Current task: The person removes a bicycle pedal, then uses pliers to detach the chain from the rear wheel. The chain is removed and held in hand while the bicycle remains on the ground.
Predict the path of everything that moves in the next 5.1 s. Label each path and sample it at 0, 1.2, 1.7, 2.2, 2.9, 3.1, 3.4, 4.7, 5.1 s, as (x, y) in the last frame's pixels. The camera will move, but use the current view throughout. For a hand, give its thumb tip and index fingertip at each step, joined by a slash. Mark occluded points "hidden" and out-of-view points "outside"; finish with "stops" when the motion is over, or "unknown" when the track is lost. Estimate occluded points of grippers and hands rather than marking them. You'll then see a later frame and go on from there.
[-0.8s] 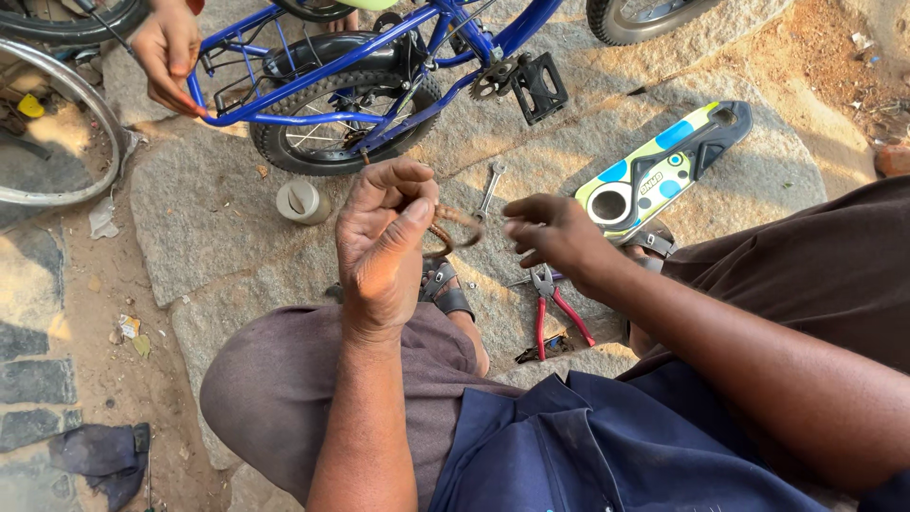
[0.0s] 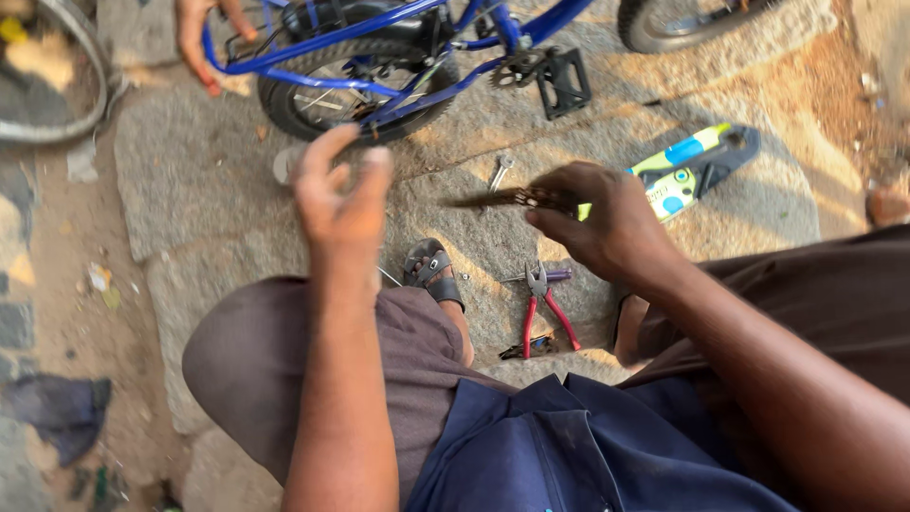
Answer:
rusty bicycle chain: (512, 199) (127, 198) (276, 473) outside outside outside hidden hidden hidden
dirty crumpled rag: hidden outside outside (366, 503) outside outside (357, 253) (435, 84) (405, 106)
left hand: (380, 153)/(357, 131) (138, 251)/(96, 237) (244, 495)/(244, 503) (363, 473)/(360, 472) (244, 435)/(251, 417) (89, 407)/(104, 362) (335, 240)/(370, 230) outside outside
right hand: (526, 223)/(530, 199) (443, 253)/(429, 222) unknown

